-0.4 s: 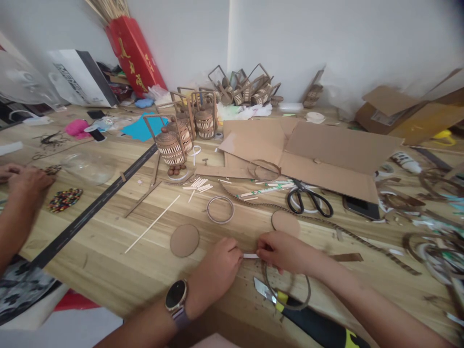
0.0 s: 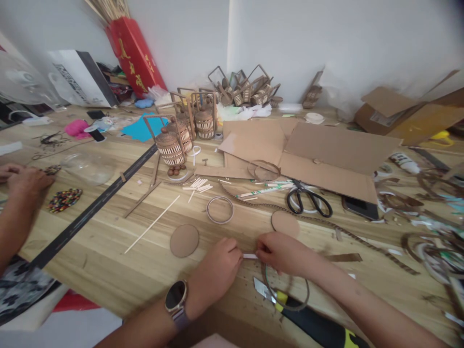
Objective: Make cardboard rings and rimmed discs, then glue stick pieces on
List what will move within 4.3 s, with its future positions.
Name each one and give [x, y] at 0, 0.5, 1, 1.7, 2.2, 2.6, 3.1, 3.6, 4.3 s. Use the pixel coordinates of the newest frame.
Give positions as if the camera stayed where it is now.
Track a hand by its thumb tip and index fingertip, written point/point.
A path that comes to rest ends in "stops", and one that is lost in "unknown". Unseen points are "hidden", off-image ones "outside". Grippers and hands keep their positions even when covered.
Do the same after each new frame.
thin roll of double-sided tape: [286, 286] [284, 286] [292, 282] [340, 275] [339, 278] [339, 279] [338, 277] [326, 278] [317, 277]
narrow corrugated cardboard strip: [336, 258] [335, 257] [339, 253] [296, 253] [297, 254] [297, 253] [296, 253] [282, 254] [276, 253]
left hand: [240, 256]/[240, 265] [242, 262]/[241, 267] [251, 263]/[252, 265] [251, 264]/[251, 267] [252, 265]/[260, 259] [250, 264]/[260, 258] [250, 265]/[259, 258] [236, 260]/[246, 254] [261, 265]/[263, 260]
right hand: [262, 252]/[262, 263] [261, 252]/[261, 259] [266, 248]/[274, 267] [310, 255]/[311, 259] [311, 253]/[311, 258] [310, 252]/[311, 259] [310, 251]/[311, 260] [298, 252]/[298, 259] [289, 250]/[290, 256]

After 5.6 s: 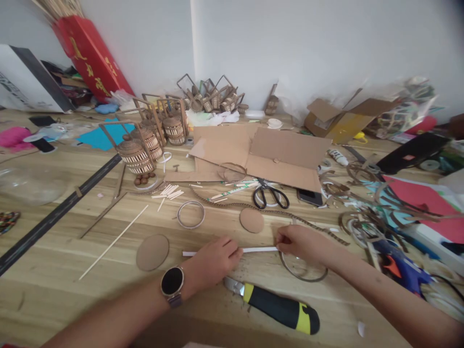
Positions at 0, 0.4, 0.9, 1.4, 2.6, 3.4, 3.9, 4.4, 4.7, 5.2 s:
thin roll of double-sided tape: [304, 262] [303, 262] [303, 262] [304, 264] [307, 264] [306, 264] [293, 258] [278, 250] [269, 255] [269, 262]
narrow corrugated cardboard strip: [251, 248] [250, 248] [250, 249] [269, 248] [263, 250] [262, 248] [261, 241] [200, 245] [200, 245] [191, 258]
left hand: [233, 260]/[238, 254] [233, 259]/[239, 254] [235, 259]/[237, 258] [268, 253]/[263, 247] [252, 254]/[255, 254] [260, 255]/[270, 250] [260, 242]/[256, 245] [251, 252]/[247, 255] [247, 251]/[244, 256] [249, 254]/[246, 264]
right hand: [282, 246]/[281, 251] [282, 245]/[281, 249] [282, 245]/[280, 248] [282, 245]/[280, 249] [283, 248]/[280, 250] [284, 248]/[281, 251] [274, 243]/[274, 248] [282, 256]/[277, 244] [292, 289]/[284, 285] [354, 277]/[354, 279]

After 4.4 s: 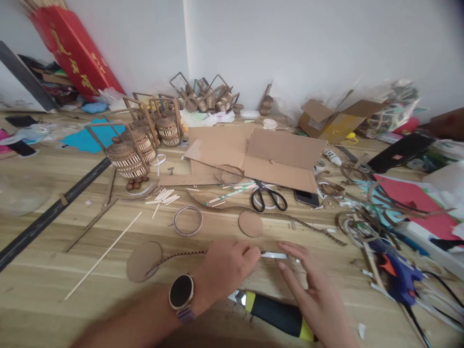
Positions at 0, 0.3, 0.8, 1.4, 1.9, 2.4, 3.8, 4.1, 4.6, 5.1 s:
thin roll of double-sided tape: [279, 256] [270, 261] [270, 269] [271, 267] [270, 268] [270, 268] [267, 262] [268, 263] [268, 262] [255, 254]
narrow corrugated cardboard strip: [199, 253] [198, 253] [189, 269] [254, 269] [255, 269] [256, 271] [263, 262] [260, 265] [244, 253] [230, 243]
left hand: [251, 259]/[247, 262] [247, 257]/[245, 263] [250, 261]/[246, 272] [248, 268]/[244, 277] [248, 269]/[246, 279] [247, 273]/[247, 278] [258, 266]/[257, 275] [259, 269]/[258, 279] [257, 272]/[258, 281] [242, 251]/[237, 247]
right hand: [284, 262]/[278, 250] [295, 297]/[286, 292] [354, 279]/[352, 280] [346, 271]/[344, 274] [349, 249]/[347, 253] [265, 201]/[270, 196] unknown

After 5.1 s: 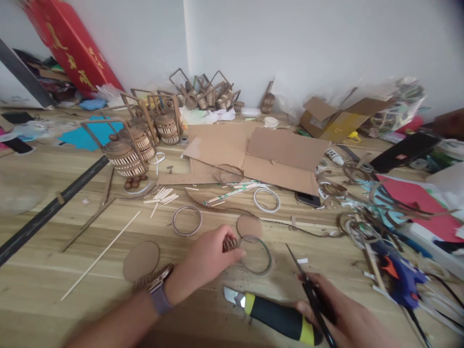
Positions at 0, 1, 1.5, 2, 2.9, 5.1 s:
thin roll of double-sided tape: [254, 255] [265, 256] [285, 252] stops
narrow corrugated cardboard strip: [229, 244] [231, 236] [233, 253] [230, 279] [234, 280] [226, 245]
black scissors: hidden [331, 283] [331, 283] [331, 283] [331, 283] [273, 299]
left hand: [242, 252]/[236, 248] [226, 235]/[226, 241] [238, 256]/[241, 237] [224, 281]/[232, 284] [226, 282]/[223, 299] [237, 253]/[221, 233]

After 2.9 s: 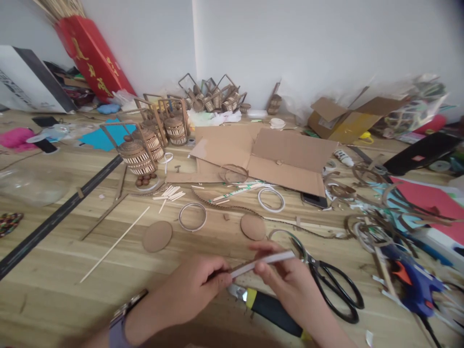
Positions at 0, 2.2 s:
narrow corrugated cardboard strip: [236, 273] [229, 239]
black scissors: [326, 279] [273, 292]
left hand: [229, 274]/[225, 290] [239, 246]/[225, 229]
right hand: [258, 256]/[255, 251] [266, 315]/[256, 271]

